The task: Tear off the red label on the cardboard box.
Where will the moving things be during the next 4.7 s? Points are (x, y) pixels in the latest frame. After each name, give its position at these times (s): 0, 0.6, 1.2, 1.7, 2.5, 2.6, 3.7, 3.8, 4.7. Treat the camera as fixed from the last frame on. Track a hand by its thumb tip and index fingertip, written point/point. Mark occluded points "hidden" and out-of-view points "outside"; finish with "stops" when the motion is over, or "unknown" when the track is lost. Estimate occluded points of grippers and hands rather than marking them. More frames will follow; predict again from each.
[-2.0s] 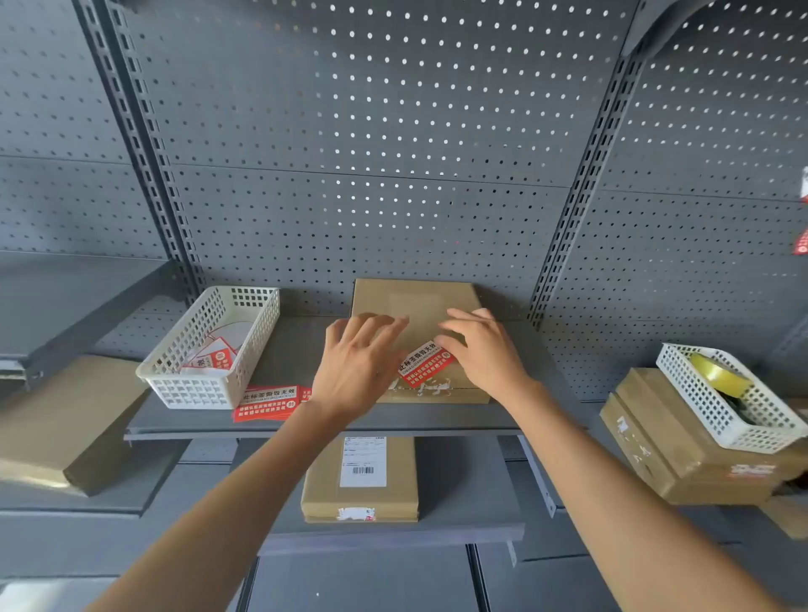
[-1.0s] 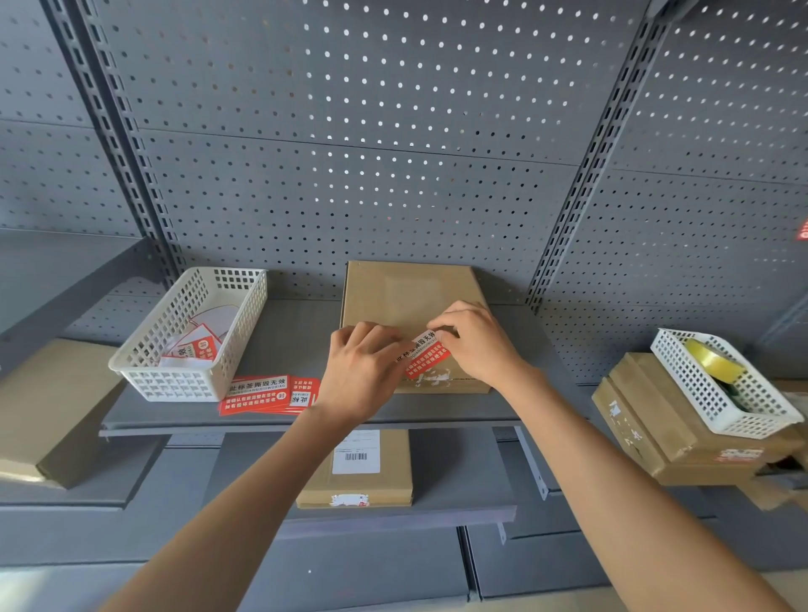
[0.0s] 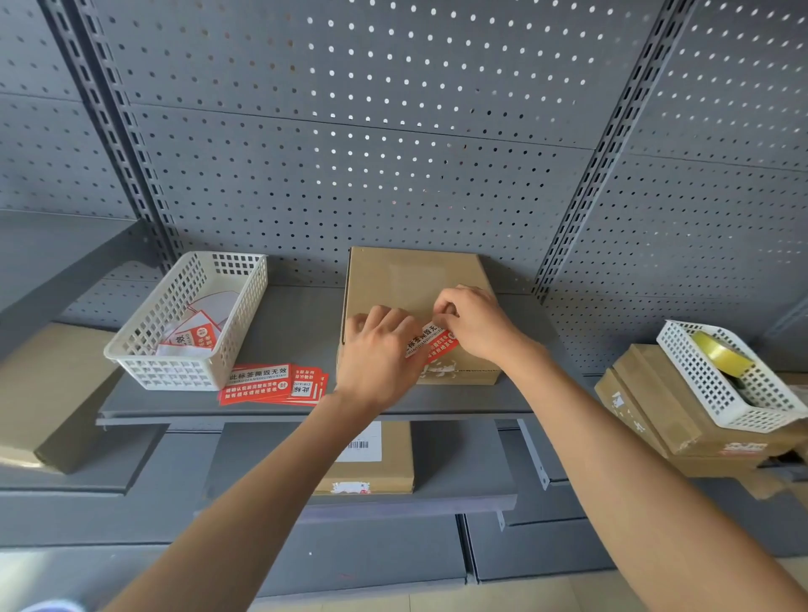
left hand: (426, 347)/(413, 336) (432, 318)/(424, 323) (425, 311)/(426, 318) (431, 312)/(431, 311) (432, 313)/(431, 314) (431, 313)/(431, 317) (430, 321)/(420, 320) (428, 323)/(420, 325) (422, 328)/(419, 329)
right hand: (438, 316)/(436, 322) (451, 313)/(441, 318) (449, 321)/(445, 318) (449, 320)/(447, 328) (452, 328)/(450, 329) (453, 329)/(453, 321) (442, 325)/(441, 329) stops

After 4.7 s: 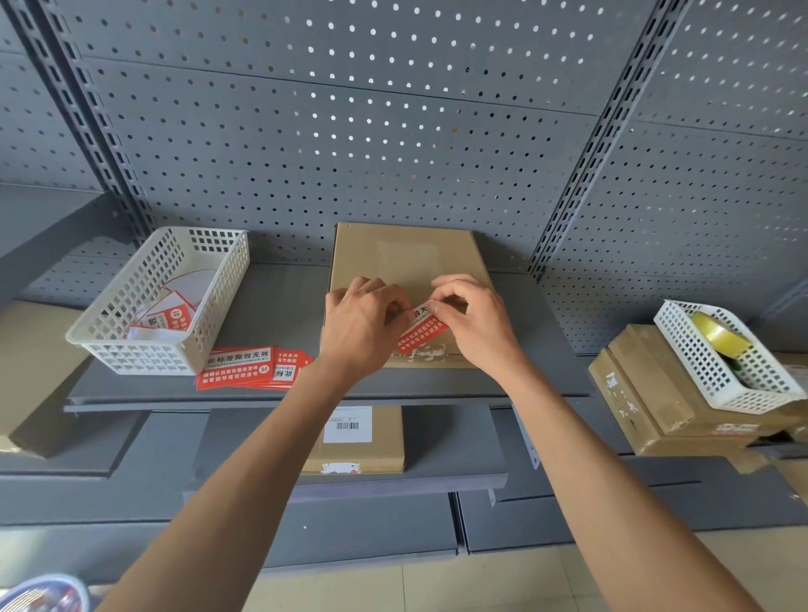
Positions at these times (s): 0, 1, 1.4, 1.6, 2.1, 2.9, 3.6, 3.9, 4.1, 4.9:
left hand: (410, 309)/(407, 310) (426, 299)/(419, 300) (423, 296)/(415, 307) (422, 295)/(413, 309) (409, 296)/(411, 314) (410, 298)/(410, 320) (412, 298)/(417, 313) (410, 296)/(414, 308) (415, 299)/(413, 311) (403, 308)/(402, 309)

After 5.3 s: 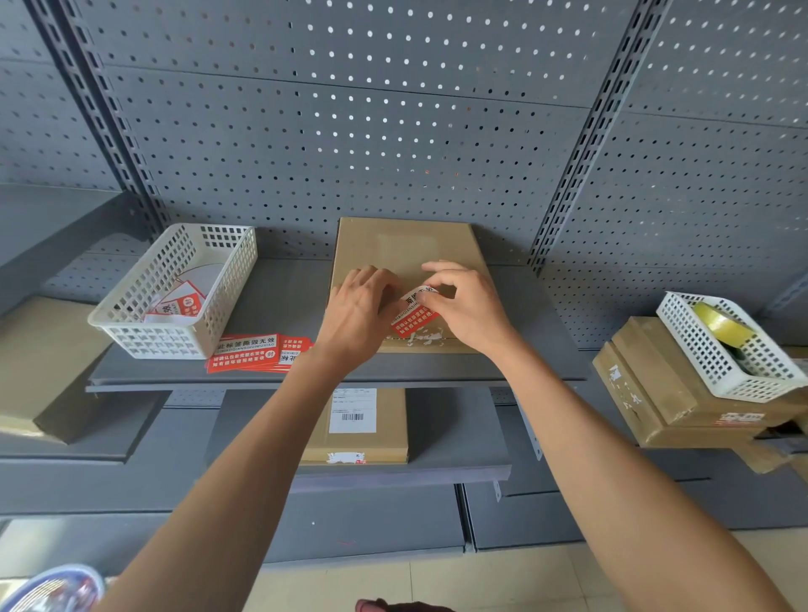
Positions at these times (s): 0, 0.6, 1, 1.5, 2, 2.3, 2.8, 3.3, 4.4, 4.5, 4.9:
left hand: (400, 301)/(396, 291) (397, 299)/(395, 300) (397, 310)/(396, 298) (396, 310)/(389, 307) (391, 309)/(389, 308) (392, 314)/(386, 306) (385, 315)/(378, 316) (384, 317)/(380, 318) (393, 319)/(386, 314) (393, 319)/(385, 314) (422, 310)/(408, 292)
right hand: (420, 294)/(419, 294) (415, 301)/(413, 287) (417, 303)/(414, 303) (418, 303)/(415, 301) (411, 309)/(407, 299) (413, 310)/(408, 308) (416, 309)/(409, 309) (410, 312)/(412, 285) (422, 314)/(420, 304) stops

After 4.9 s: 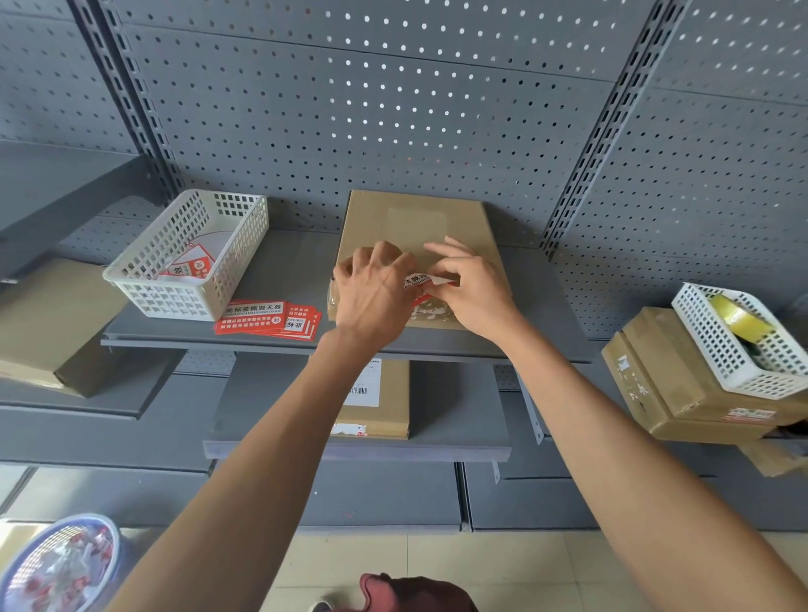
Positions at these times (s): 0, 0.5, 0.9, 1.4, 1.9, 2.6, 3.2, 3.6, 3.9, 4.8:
left hand: (426, 282)/(414, 265) (422, 285)/(413, 275) (424, 284)/(409, 266) (416, 282)/(412, 265) (413, 280)/(409, 263) (407, 282)/(409, 270) (401, 291)/(399, 283) (400, 286)/(400, 280) (402, 284)/(402, 277) (402, 296)/(397, 286)
right hand: (427, 285)/(425, 284) (434, 293)/(437, 260) (428, 287)/(431, 291) (427, 289)/(431, 293) (427, 290)/(431, 282) (424, 290)/(426, 288) (422, 296)/(421, 294) (411, 298)/(423, 285) (414, 291)/(427, 261) (419, 295)/(421, 296)

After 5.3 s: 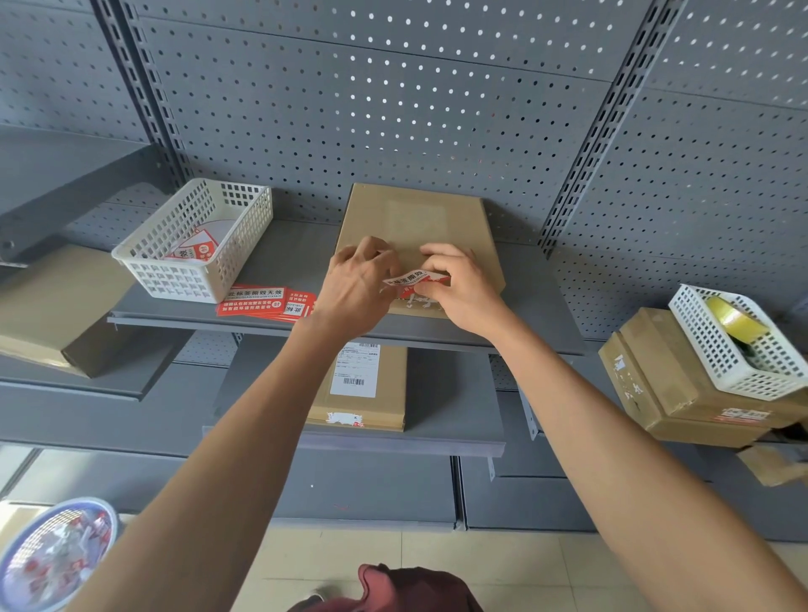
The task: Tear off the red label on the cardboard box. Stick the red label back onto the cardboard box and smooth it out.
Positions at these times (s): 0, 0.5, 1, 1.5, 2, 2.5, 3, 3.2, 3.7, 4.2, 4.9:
red and white label: (413, 281) (411, 284) (412, 286) (411, 288) (418, 267) (427, 251) (427, 246) (416, 247) (414, 256) (414, 288) (421, 250)
left hand: (401, 288)/(395, 275) (396, 293)/(394, 284) (401, 298)/(399, 279) (398, 292)/(402, 284) (402, 276)/(396, 274) (411, 255)/(401, 257) (415, 243)/(403, 243) (399, 247)/(387, 247) (387, 245)/(382, 258) (389, 280)/(383, 285) (397, 242)/(396, 250)
right hand: (417, 285)/(416, 286) (417, 289)/(417, 286) (417, 294)/(421, 293) (417, 295)/(419, 293) (431, 267)/(425, 265) (436, 250)/(431, 241) (437, 244)/(437, 229) (446, 245)/(449, 239) (445, 262)/(441, 262) (441, 291)/(437, 289) (451, 258)/(446, 252)

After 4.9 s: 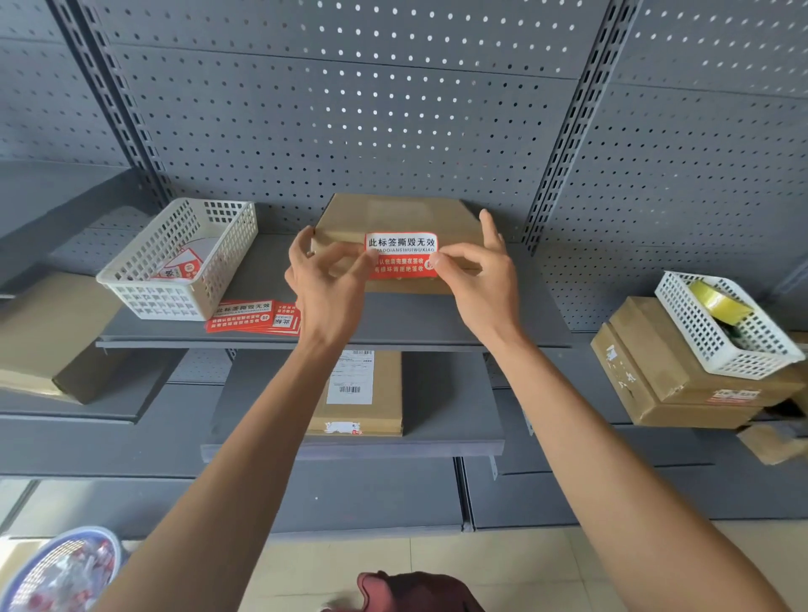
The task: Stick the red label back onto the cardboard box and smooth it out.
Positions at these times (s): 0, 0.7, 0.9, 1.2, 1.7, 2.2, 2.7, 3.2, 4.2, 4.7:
red and white label: (401, 255) (403, 224) (400, 220) stops
flat brown cardboard box: (400, 240) (404, 215) (404, 211) (405, 206) (405, 207) (405, 208) (400, 206) stops
left hand: (377, 249)/(376, 256) (378, 215)/(378, 230) (375, 212)/(374, 228) (374, 199)/(372, 218) (374, 201)/(370, 217) (375, 204)/(368, 218) (383, 197)/(360, 212) (397, 186)/(362, 208) (364, 187)/(353, 201) (393, 184)/(353, 199)
right hand: (432, 260)/(427, 255) (437, 224)/(434, 236) (433, 221)/(433, 232) (430, 213)/(435, 228) (427, 217)/(436, 225) (427, 220)/(439, 225) (417, 200)/(451, 176) (405, 188)/(453, 177) (442, 193)/(456, 177) (412, 185)/(452, 177)

